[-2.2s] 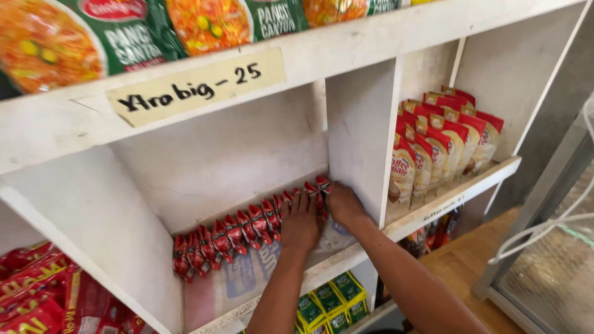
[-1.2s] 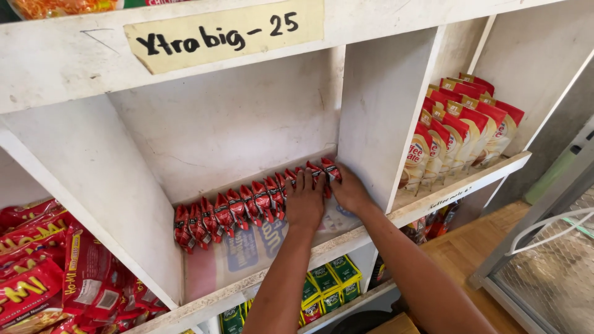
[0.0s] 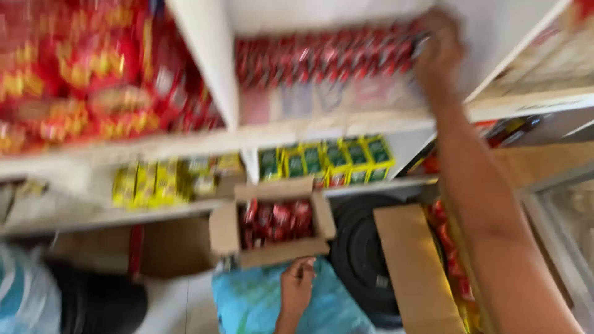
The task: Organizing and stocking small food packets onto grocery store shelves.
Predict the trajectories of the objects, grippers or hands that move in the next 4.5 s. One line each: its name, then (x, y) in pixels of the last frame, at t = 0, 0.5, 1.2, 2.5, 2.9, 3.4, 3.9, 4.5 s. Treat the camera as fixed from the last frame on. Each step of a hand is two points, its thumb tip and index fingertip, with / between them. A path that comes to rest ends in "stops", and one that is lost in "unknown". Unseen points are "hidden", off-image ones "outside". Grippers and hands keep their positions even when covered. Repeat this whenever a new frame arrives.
red coffee sachet: hidden hidden (254, 210) (289, 272) (294, 288) (297, 278) (304, 283) (309, 306)
left hand: (312, 265)/(318, 263) (286, 298)/(289, 293) (266, 242)/(272, 242) (270, 259)/(273, 269) (287, 295)/(290, 284) (270, 276)/(266, 270) (300, 297)/(293, 275) (293, 307)/(287, 310)
right hand: (435, 41)/(430, 23) (294, 261)/(289, 255) (254, 206)/(261, 207) (307, 266)/(308, 261) (314, 282)/(308, 274) (320, 276)/(321, 276) (321, 284)/(316, 262) (319, 293)/(325, 290)

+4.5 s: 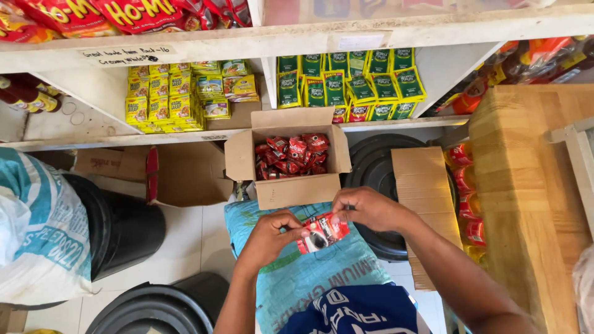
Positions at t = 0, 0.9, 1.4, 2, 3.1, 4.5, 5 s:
red coffee sachet: (322, 232) (325, 195) (347, 171) (496, 7) outside outside outside
left hand: (306, 232)/(300, 234) (318, 180)/(320, 189) (337, 159)/(334, 148) (489, 16)/outside outside outside (343, 132)/(345, 126)
right hand: (333, 221)/(340, 220) (335, 205)/(340, 188) (366, 185)/(367, 172) (502, 36)/(518, 22) outside (442, 16)/outside (440, 16)/outside

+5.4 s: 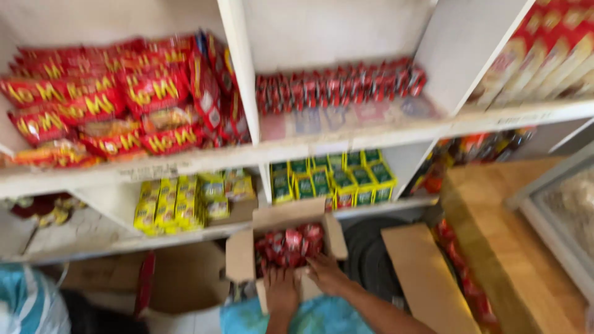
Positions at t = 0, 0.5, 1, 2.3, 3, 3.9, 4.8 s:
red coffee sachet: hidden hidden hidden (306, 247) (308, 255) (318, 310) (326, 276)
left hand: (299, 274)/(290, 269) (300, 275)/(292, 270) (300, 277)/(292, 271) (287, 264)/(288, 262) (292, 261)/(293, 257) (306, 302)/(303, 305) (315, 285)/(313, 279)
right hand: (310, 269)/(307, 250) (304, 270)/(308, 260) (305, 273)/(308, 262) (305, 252)/(313, 244) (316, 261)/(322, 254) (330, 302)/(333, 305) (339, 294)/(338, 296)

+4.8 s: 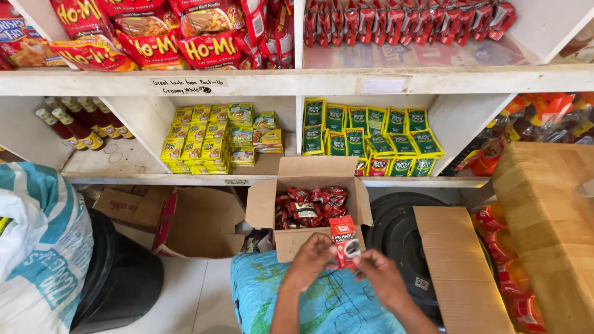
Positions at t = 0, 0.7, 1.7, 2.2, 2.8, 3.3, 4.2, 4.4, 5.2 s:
red coffee sachet: (345, 242) (353, 276) (340, 266) (366, 245) (351, 269) (351, 280) (346, 244) (344, 255) (340, 276)
left hand: (332, 247)/(330, 243) (343, 264)/(341, 267) (324, 255)/(319, 263) (348, 256)/(349, 255) (342, 265)/(342, 264) (336, 282)/(336, 278) (337, 254)/(336, 250) (335, 257)/(336, 251) (329, 268)/(323, 272)
right hand: (357, 262)/(355, 265) (366, 270)/(362, 270) (361, 257)/(361, 256) (367, 255)/(371, 242) (361, 269)/(358, 261) (363, 284)/(363, 283) (360, 262)/(356, 265) (364, 262)/(370, 240) (355, 269)/(360, 271)

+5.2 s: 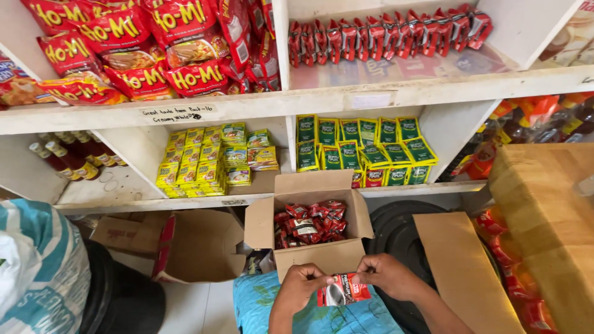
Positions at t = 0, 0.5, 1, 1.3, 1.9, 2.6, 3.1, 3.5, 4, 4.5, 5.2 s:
red coffee sachet: (343, 289) (338, 242) (348, 261) (348, 274) (352, 285) (352, 111) (329, 34) (297, 29) (293, 37) stops
left hand: (331, 281)/(326, 285) (341, 261)/(339, 260) (333, 259)/(331, 251) (337, 266)/(332, 251) (336, 272)/(337, 267) (348, 123)/(346, 98) (326, 74)/(320, 42) (326, 78)/(320, 69) (328, 80)/(322, 76) stops
right hand: (357, 281)/(362, 283) (361, 266)/(360, 256) (361, 272)/(361, 261) (366, 277)/(364, 273) (368, 281)/(370, 283) (356, 131)/(369, 111) (331, 45)/(342, 46) (295, 38)/(305, 37) (299, 34)/(295, 11) (302, 33)/(301, 13) (307, 34)/(308, 12)

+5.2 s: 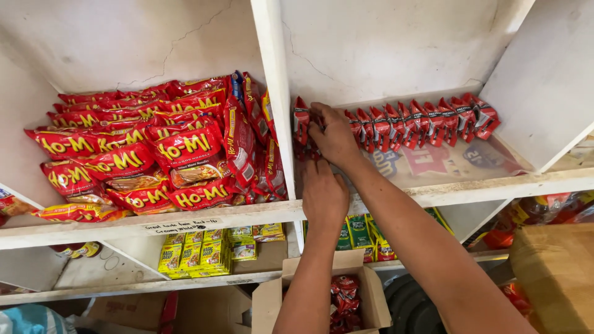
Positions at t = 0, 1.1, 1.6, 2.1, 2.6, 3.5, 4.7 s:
left hand: (333, 177)/(328, 168) (334, 180)/(330, 174) (335, 177)/(329, 169) (344, 238)/(348, 238) outside (315, 322)/(312, 328) outside/(317, 326)
right hand: (312, 127)/(313, 106) (301, 138)/(309, 109) (310, 121)/(321, 103) (353, 293)/(345, 294) outside (331, 328)/(334, 326) outside/(341, 324)

